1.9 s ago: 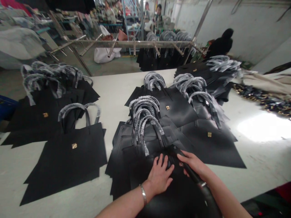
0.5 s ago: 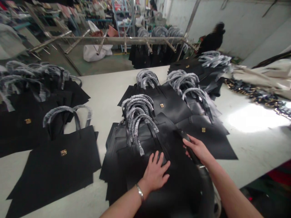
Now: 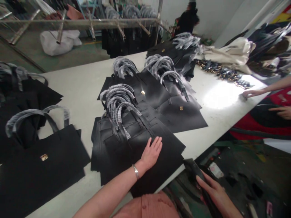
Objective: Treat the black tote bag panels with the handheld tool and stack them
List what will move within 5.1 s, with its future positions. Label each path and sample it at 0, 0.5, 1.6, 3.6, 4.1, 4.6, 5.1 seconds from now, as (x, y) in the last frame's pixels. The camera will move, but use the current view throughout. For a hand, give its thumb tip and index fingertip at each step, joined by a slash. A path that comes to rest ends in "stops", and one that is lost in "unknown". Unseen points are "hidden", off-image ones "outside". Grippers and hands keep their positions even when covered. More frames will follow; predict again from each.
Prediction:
black handheld nozzle tool with hose: (198, 179) hidden (205, 171) hidden hidden (189, 155) (179, 143)
black tote panel with gold clasp: (143, 154) (143, 154) (150, 153) (149, 153) (193, 152) (169, 153) (168, 153)
left hand: (158, 151)/(162, 144) (177, 152)/(177, 151) (179, 138)/(179, 140) (158, 137)/(154, 131) (172, 153)/(170, 157) (169, 168)/(171, 159) (170, 167)/(171, 158)

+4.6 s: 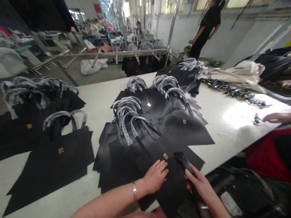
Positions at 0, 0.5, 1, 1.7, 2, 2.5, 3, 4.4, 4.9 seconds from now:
black handheld nozzle tool with hose: (187, 170) (178, 155) (172, 161) (164, 171) (161, 170) (171, 152) (176, 153) (175, 149) (164, 150)
black tote panel with gold clasp: (167, 165) (167, 165) (169, 165) (171, 164) (171, 163) (170, 164) (170, 165) (170, 163) (137, 151)
left hand: (166, 181)/(169, 172) (167, 180)/(169, 171) (167, 179)/(168, 171) (161, 186)/(164, 184) (162, 184)/(164, 183) (161, 184)/(164, 181) (163, 183)/(164, 175) (144, 164)/(145, 156) (112, 149)/(116, 149)
right hand: (186, 169)/(186, 163) (174, 149)/(173, 147) unknown

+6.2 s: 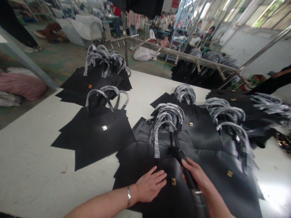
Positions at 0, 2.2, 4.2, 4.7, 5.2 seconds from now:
black handheld nozzle tool with hose: (184, 167) (155, 179) hidden hidden (224, 217)
left hand: (161, 191)/(168, 182) (160, 201)/(161, 197) unknown
right hand: (180, 158)/(180, 159) (154, 185)/(157, 173) unknown

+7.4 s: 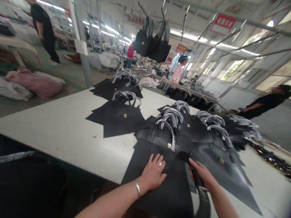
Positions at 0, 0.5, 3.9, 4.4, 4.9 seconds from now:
black handheld nozzle tool with hose: (192, 167) (195, 167) hidden hidden (144, 129)
black tote panel with gold clasp: (159, 176) (159, 176) (116, 130) (113, 135) (106, 142)
left hand: (168, 176)/(166, 162) (168, 181)/(166, 167) (116, 130)/(117, 125) (130, 114)/(125, 109) (128, 118)/(128, 116)

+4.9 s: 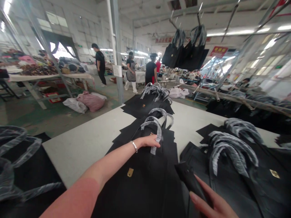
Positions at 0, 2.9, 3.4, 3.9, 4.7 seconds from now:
black tote panel with gold clasp: (130, 180) (137, 135) stops
black tote panel with gold clasp: (241, 203) (241, 203) (241, 203) (241, 203) outside
left hand: (159, 147)/(158, 145) (209, 183)/(204, 166) (226, 192)/(217, 174) (223, 217)/(215, 192) unknown

